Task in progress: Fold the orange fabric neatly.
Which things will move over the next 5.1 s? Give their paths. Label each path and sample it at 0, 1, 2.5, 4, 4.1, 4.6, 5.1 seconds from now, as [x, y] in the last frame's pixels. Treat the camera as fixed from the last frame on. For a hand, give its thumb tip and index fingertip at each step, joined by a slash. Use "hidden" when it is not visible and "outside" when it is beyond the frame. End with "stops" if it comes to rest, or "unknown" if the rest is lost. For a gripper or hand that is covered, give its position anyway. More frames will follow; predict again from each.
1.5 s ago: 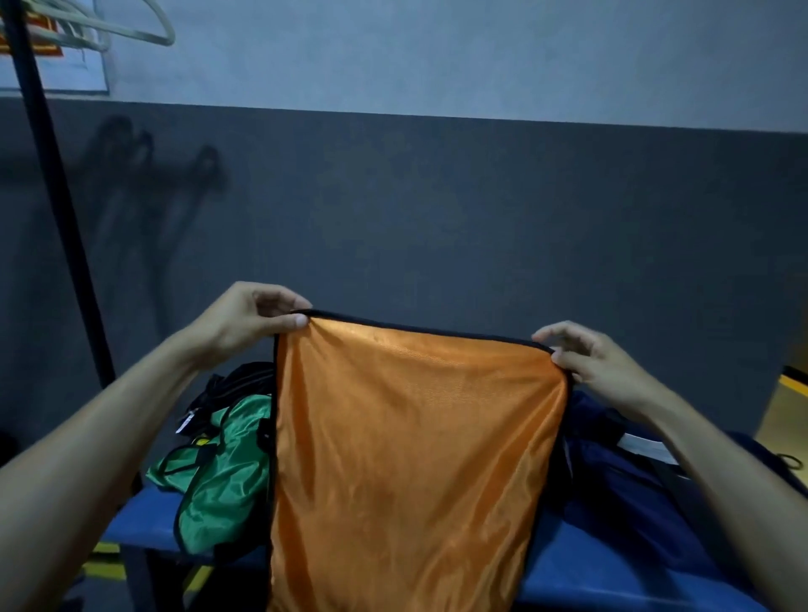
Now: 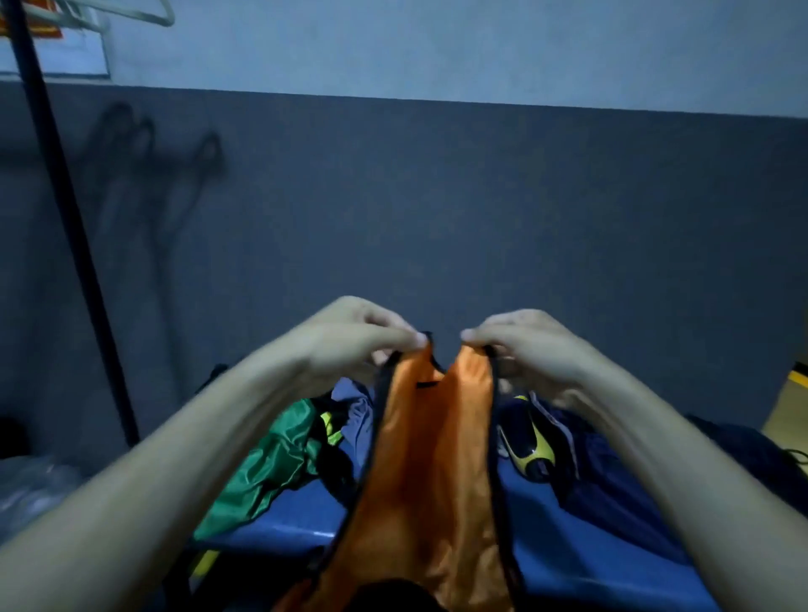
orange satin vest with black trim: [427, 486] [445, 492] [452, 504] [440, 507] [437, 507] [430, 506] [414, 509]
left hand: [436, 351]/[424, 357] [414, 380]/[413, 346] [416, 429]/[380, 438] [394, 399]/[375, 402] [397, 404]/[393, 401] [399, 416]/[380, 409] [374, 426]/[354, 403]
right hand: [464, 345]/[481, 353] [506, 343]/[494, 341] [500, 360]/[487, 355] [492, 362]/[472, 339] [489, 361]/[472, 339] [471, 350]/[469, 340] [465, 374]/[455, 359]

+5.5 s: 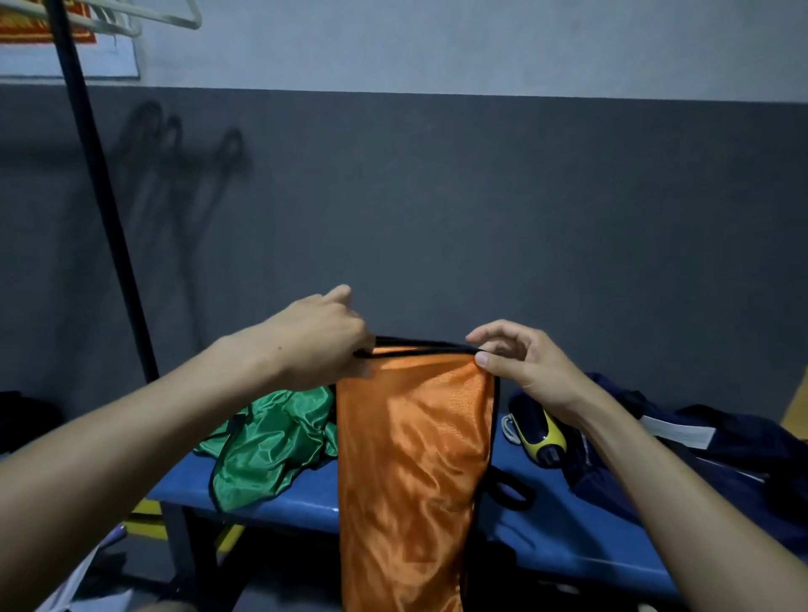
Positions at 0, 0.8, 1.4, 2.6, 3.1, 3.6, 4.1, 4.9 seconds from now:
orange satin vest with black trim: [409, 480] [432, 467] [443, 464] [663, 342] [495, 437] [473, 455] [424, 447] [418, 455]
left hand: [381, 371]/[361, 359] [392, 346]/[377, 337] [410, 308]/[405, 305] [562, 196]/[559, 222] [333, 420]/[319, 434] [350, 430]/[350, 422] [467, 469]/[469, 461] [473, 466]/[477, 444]
right hand: [476, 358]/[469, 344] [498, 329]/[483, 318] [522, 328]/[515, 332] [627, 147]/[619, 142] [367, 376]/[360, 371] [329, 388]/[325, 378] [580, 416]/[586, 415] [605, 451]/[615, 448]

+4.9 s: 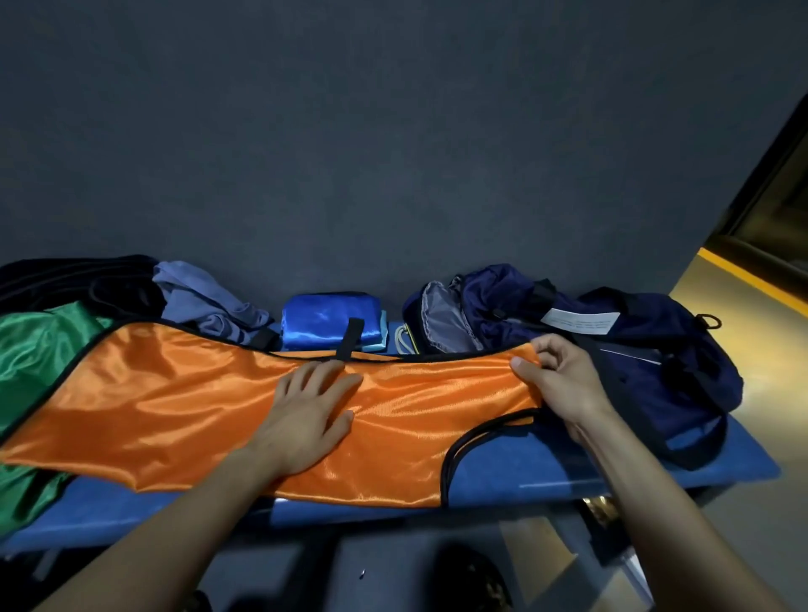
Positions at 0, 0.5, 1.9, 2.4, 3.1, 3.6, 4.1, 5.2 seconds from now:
orange satin vest with black trim: [271, 410] [271, 405] [277, 406] [295, 431] [282, 416] [299, 426] [348, 437] [260, 457]
left hand: [351, 409]/[359, 375] [360, 393]/[368, 356] [378, 385]/[385, 361] [377, 350]/[373, 368] [385, 377]/[386, 363] [399, 437]/[397, 389] [308, 415]/[315, 379] [161, 336]/[209, 366]
right hand: [512, 366]/[524, 361] [506, 361]/[504, 389] [513, 380]/[518, 402] [517, 376]/[526, 399] [534, 370]/[545, 369] [559, 367]/[564, 361] [591, 339]/[595, 331] [210, 351]/[208, 333]

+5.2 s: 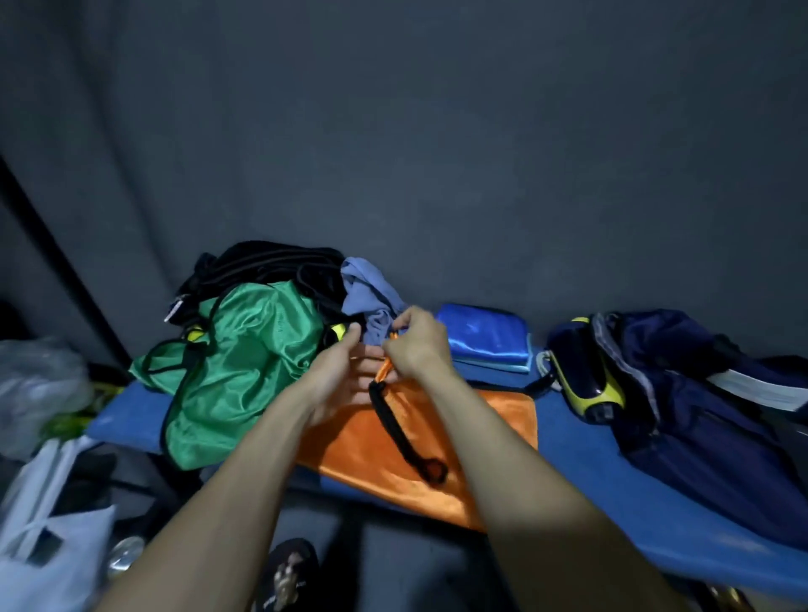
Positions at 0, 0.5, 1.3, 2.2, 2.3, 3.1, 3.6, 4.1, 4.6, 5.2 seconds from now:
orange satin vest with black trim: [423, 448] [432, 444] [428, 451] [465, 461] [464, 460] [458, 455] [414, 439] [409, 423] [401, 431] [420, 408]
left hand: [360, 324]/[389, 357] [378, 359]/[366, 371] [461, 403]/[446, 385] [525, 454]/[502, 398] [526, 451]/[502, 394] [515, 455]/[505, 401] [413, 340]/[410, 374] [389, 369]/[388, 351] [373, 398]/[380, 365] [382, 456]/[394, 424]
right hand: [392, 343]/[390, 327] [485, 384]/[481, 377] [496, 405]/[519, 428] [549, 436]/[551, 445] [553, 433]/[554, 449] [540, 445]/[546, 427] [391, 393]/[411, 351] [392, 506]/[407, 465] [443, 529]/[418, 496] [445, 437]/[445, 436]

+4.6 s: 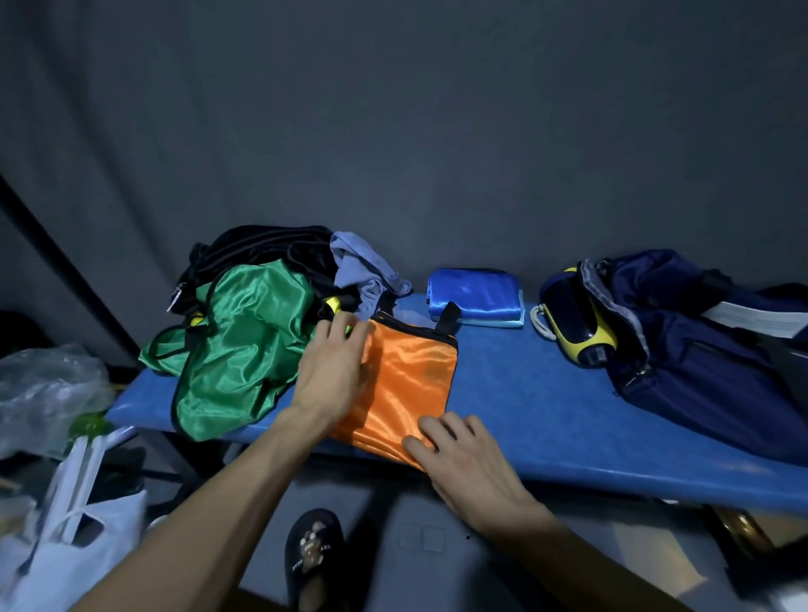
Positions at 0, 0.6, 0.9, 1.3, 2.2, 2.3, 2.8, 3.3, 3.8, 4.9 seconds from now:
orange satin vest with black trim: [398, 389] [411, 362] [454, 350] [510, 380] [473, 391] [474, 389] [462, 375] [469, 373] [467, 373] [463, 373]
left hand: [368, 361]/[372, 329] [379, 412]/[388, 381] [414, 349]/[404, 358] [465, 287]/[467, 299] [447, 323]/[448, 323] [448, 323]/[441, 332] [429, 319]/[421, 309] [463, 393]/[474, 383] [447, 407]/[444, 406] [475, 415]/[482, 416]
right hand: [445, 475]/[417, 446] [434, 384]/[435, 384] [507, 325]/[499, 318] [552, 281]/[544, 282] [512, 326]/[509, 333] [516, 326]/[514, 331] [486, 344]/[494, 340] [500, 473]/[491, 427] [503, 483]/[498, 465] [486, 406]/[493, 408]

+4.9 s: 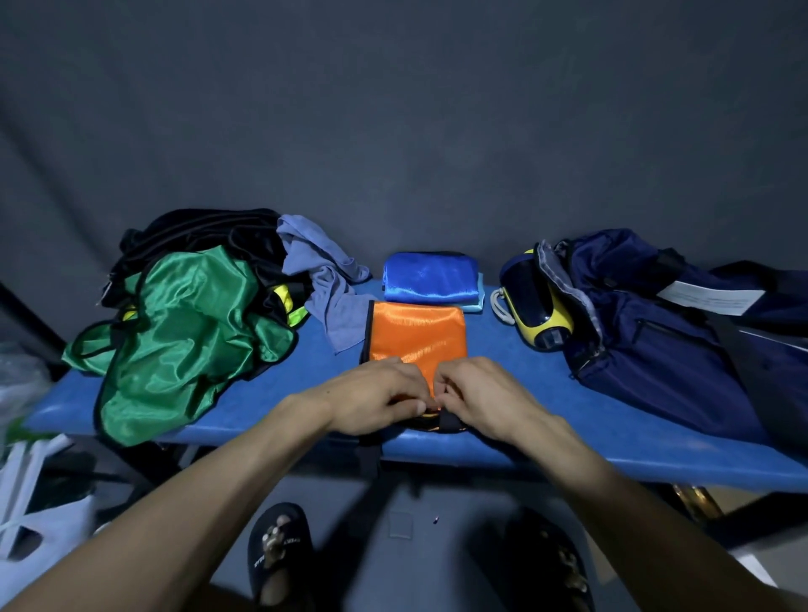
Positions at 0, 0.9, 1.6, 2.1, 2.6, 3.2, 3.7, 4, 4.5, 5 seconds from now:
orange satin vest with black trim: [414, 362] [416, 368] [407, 374] [405, 371] [410, 377] [407, 375] [400, 361] [393, 359] [395, 362] [400, 358]
left hand: [425, 406]/[434, 406] [371, 443]/[379, 435] [377, 389]/[371, 372] [360, 443]/[373, 388] [371, 412]/[376, 404] [365, 371]/[348, 401] [362, 331]/[354, 362] [368, 327]/[342, 348] [371, 332]/[370, 327] [373, 329]/[359, 330]
right hand: [439, 396]/[445, 398] [441, 452]/[417, 400] [437, 432]/[412, 398] [456, 431]/[435, 411] [453, 409]/[443, 388] [448, 372]/[439, 358] [438, 323]/[431, 327] [435, 326]/[439, 332] [425, 331]/[424, 333] [424, 321]/[431, 334]

